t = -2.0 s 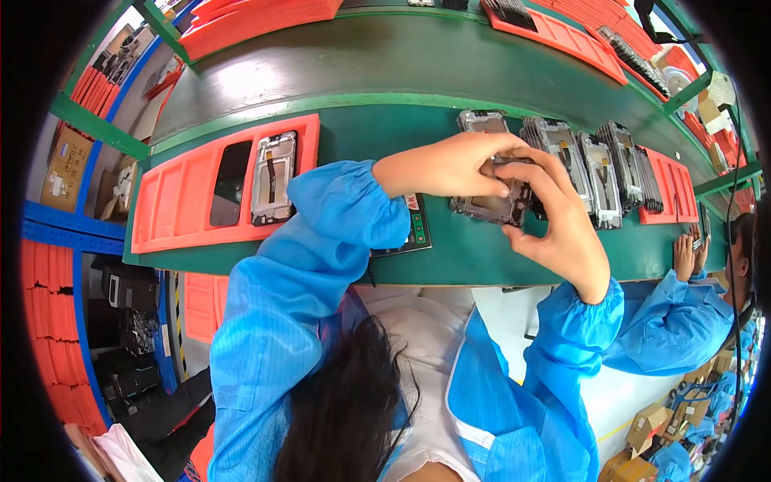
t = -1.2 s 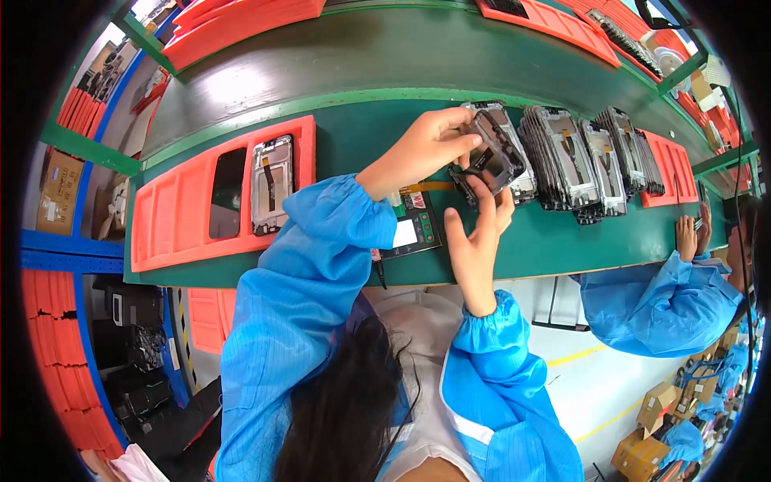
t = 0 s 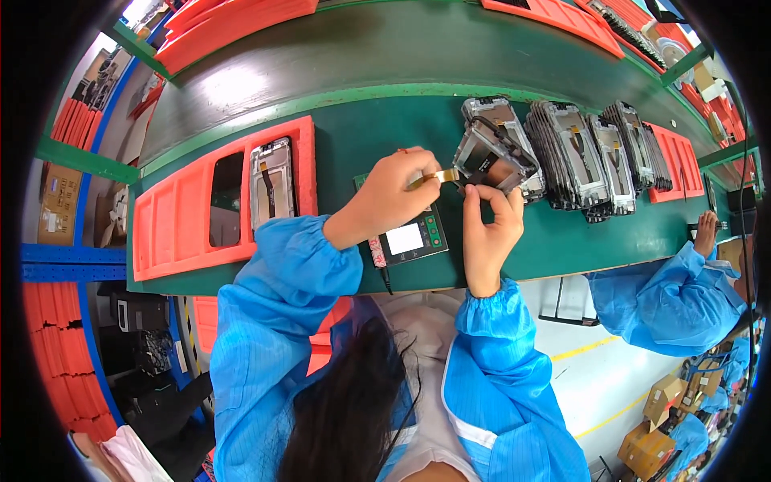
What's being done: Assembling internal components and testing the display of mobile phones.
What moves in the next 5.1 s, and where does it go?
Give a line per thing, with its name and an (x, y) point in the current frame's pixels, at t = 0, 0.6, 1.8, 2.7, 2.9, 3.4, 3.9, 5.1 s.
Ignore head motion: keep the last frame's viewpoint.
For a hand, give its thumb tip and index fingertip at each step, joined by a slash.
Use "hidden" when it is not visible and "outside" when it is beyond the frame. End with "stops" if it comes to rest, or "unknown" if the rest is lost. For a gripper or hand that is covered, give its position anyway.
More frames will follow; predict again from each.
phone screen assembly with metal frame: (494, 157) (486, 171) (483, 164) (480, 163) (481, 162) (481, 163) (483, 161) (410, 135)
left hand: (437, 188)/(428, 186) (430, 190)/(431, 196) (433, 196)/(434, 202) (434, 194)/(433, 204) (434, 195)/(433, 205) (433, 192)/(430, 202) (436, 195)/(436, 200) (382, 122)/(404, 112)
right hand: (472, 187)/(475, 187) (459, 194)/(462, 194) (450, 190)/(456, 189) (450, 190)/(456, 190) (449, 191)/(455, 191) (447, 194)/(453, 193) (446, 196)/(452, 194) (468, 230)/(460, 202)

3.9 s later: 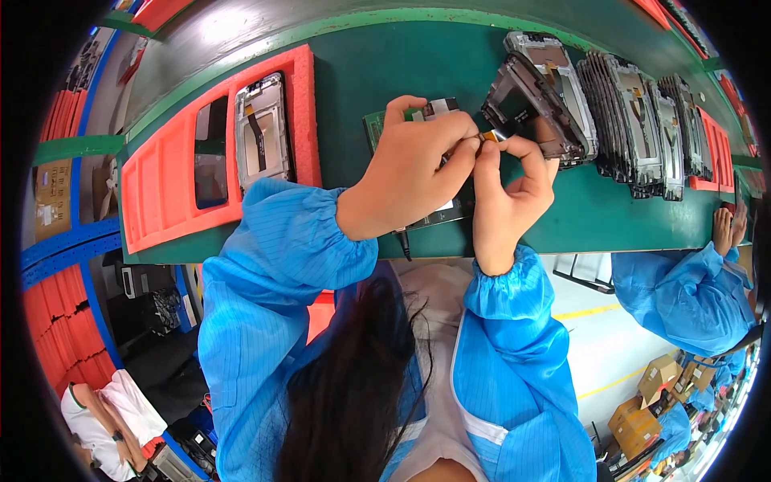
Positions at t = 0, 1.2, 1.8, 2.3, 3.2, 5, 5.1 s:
phone screen assembly with metal frame: (534, 108) (442, 65) (445, 70) (449, 81) (453, 89) (428, 76) (429, 77)
left hand: (474, 144)/(472, 151) (404, 45)/(434, 36) (401, 58)/(425, 34) (396, 75)/(423, 46) (404, 88)/(430, 57) (381, 72)/(406, 46) (380, 72)/(405, 46)
right hand: (484, 145)/(492, 144) (508, 190)/(503, 156) (490, 231)/(487, 200) (510, 216)/(504, 195) (512, 206)/(508, 182) (497, 227)/(489, 207) (497, 226)/(488, 205)

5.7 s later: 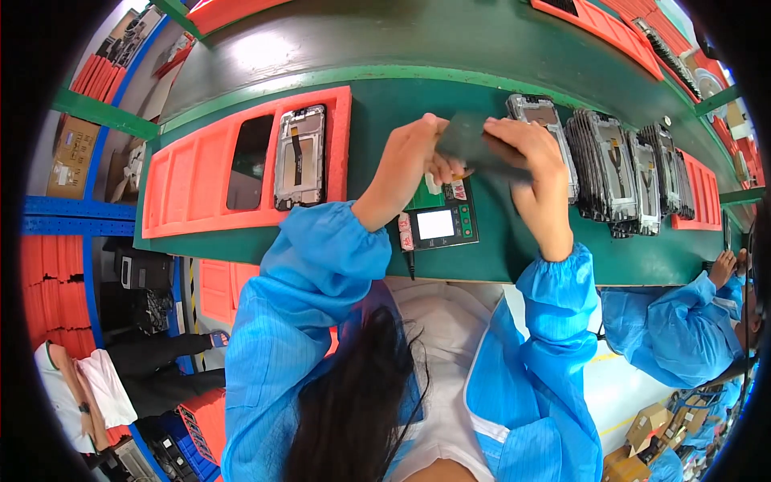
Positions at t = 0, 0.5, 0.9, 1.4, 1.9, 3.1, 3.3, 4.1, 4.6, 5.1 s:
phone screen assembly with metal frame: (484, 148) (511, 118) (510, 111) (512, 109) (547, 141) (254, 146) (250, 156) (247, 162) stops
phone screen assembly with metal frame: (542, 125) (542, 125) (542, 125) (542, 125) hidden (546, 146) (541, 142) (547, 157) stops
orange tester ribbon cable: (455, 176) (474, 149) (473, 157) (472, 166) (471, 176) stops
left hand: (445, 128)/(457, 135) (466, 161)/(477, 151) (462, 159)/(471, 151) (459, 158)/(473, 148) (452, 142)/(454, 131) (265, 156)/(237, 140) (265, 139)/(241, 118) (547, 145)/(550, 142) (535, 138)/(539, 138) (533, 143)/(539, 138)
right hand: (509, 152)/(496, 127) (525, 123)/(502, 123) (517, 130)/(497, 141) (517, 130)/(500, 143) (523, 148)/(520, 131) (546, 190)/(561, 160) (554, 184)/(566, 145) (568, 230)/(569, 182) (514, 211)/(530, 177) (512, 207)/(521, 182)

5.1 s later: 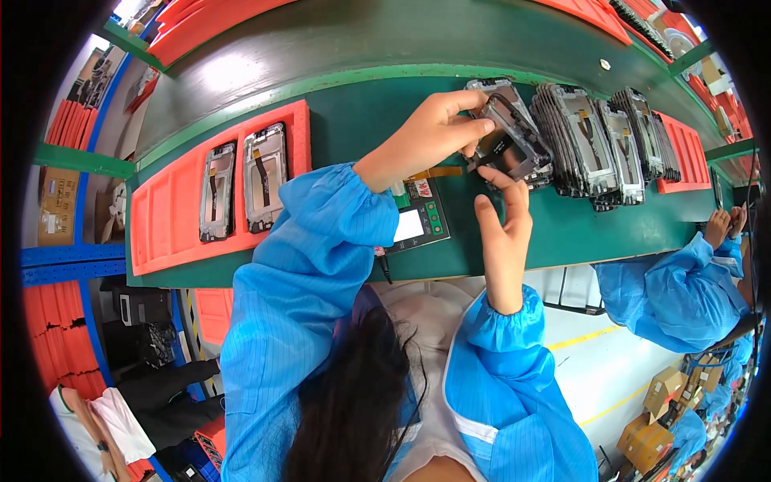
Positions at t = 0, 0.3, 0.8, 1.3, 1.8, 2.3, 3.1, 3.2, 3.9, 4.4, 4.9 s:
phone screen assembly with metal frame: (508, 137) (504, 143) (497, 152) (504, 146) (502, 147) (501, 145) (501, 143) (500, 143) (497, 142) (443, 150) (426, 137)
orange tester ribbon cable: (437, 172) (437, 172) (453, 158) (451, 169) (450, 166) (452, 165) (451, 165) (449, 166) (454, 170) (429, 179) hidden
left hand: (494, 128)/(501, 121) (489, 135)/(495, 122) (453, 166)/(440, 162) (453, 174)/(455, 181) (448, 176)/(455, 182) (451, 172)/(455, 185) (453, 170)/(454, 183) (452, 169)/(454, 182) (447, 178)/(446, 187) (424, 132)/(427, 144) (406, 107)/(424, 96)
right hand: (483, 196)/(488, 169) (481, 184)/(488, 167) (482, 176)/(485, 171) (476, 168)/(477, 164) (472, 165)/(474, 160) (470, 167)/(472, 161) (468, 169)/(471, 167) (469, 170)/(471, 167) (466, 170)/(472, 167) (462, 199)/(462, 180) (465, 200)/(459, 171)

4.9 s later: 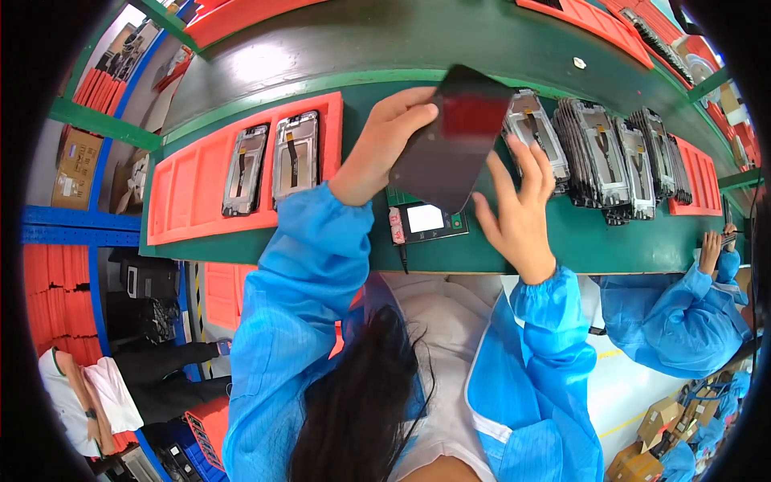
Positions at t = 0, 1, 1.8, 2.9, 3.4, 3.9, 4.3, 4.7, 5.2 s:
phone screen assembly with metal frame: (452, 139) (425, 132) (430, 134) (430, 138) (431, 136) (441, 147) (420, 130) (422, 134) (453, 153)
left hand: (436, 109)/(452, 101) (403, 118)/(410, 94) (403, 125)/(412, 95) (405, 127)/(415, 97) (408, 128)/(416, 100) (416, 137)/(427, 108) (398, 121)/(406, 94) (400, 121)/(407, 96) (425, 118)/(442, 112)
right hand: (483, 202)/(479, 174) (471, 254)/(470, 226) (484, 228)/(484, 218) unknown

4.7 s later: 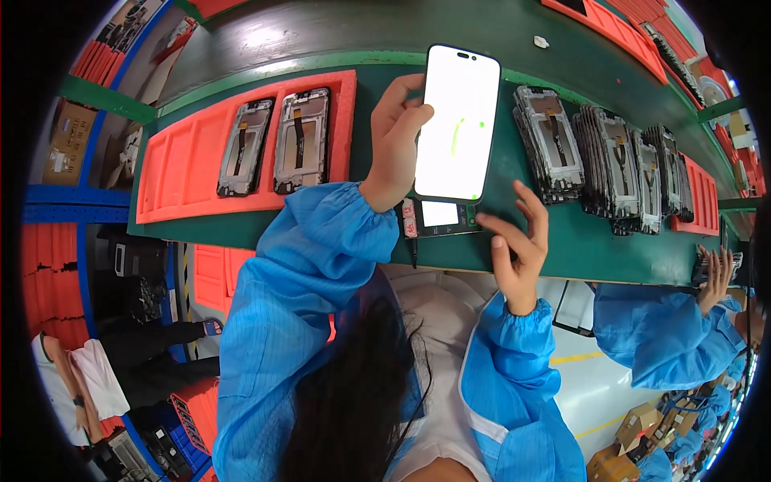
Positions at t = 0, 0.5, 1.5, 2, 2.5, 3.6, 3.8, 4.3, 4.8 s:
phone screen assembly with metal frame: (457, 123) (479, 146) (517, 95) (543, 100) (182, 326) (207, 140) stops
phone screen assembly with metal frame: hidden hidden hidden hidden (486, 120) (556, 132) (552, 131) (566, 149) (563, 163)
orange tester ribbon cable: hidden hidden (467, 157) (477, 162) (489, 168) stops
left hand: (425, 106)/(434, 81) (452, 106)/(468, 102) (472, 139)/(477, 132) (468, 139)/(460, 129) (257, 187)/(253, 140) (210, 144)/(204, 132) (222, 114)/(214, 95) (540, 137)/(578, 102) (564, 152)/(571, 144)
right hand: (493, 233)/(483, 214) (522, 152)/(506, 120) (523, 119)/(508, 135) (538, 135)/(522, 136) (612, 114)/(597, 98) (553, 179)/(596, 150) (542, 168)/(581, 135) (577, 180)/(593, 114) (587, 214)/(586, 156)

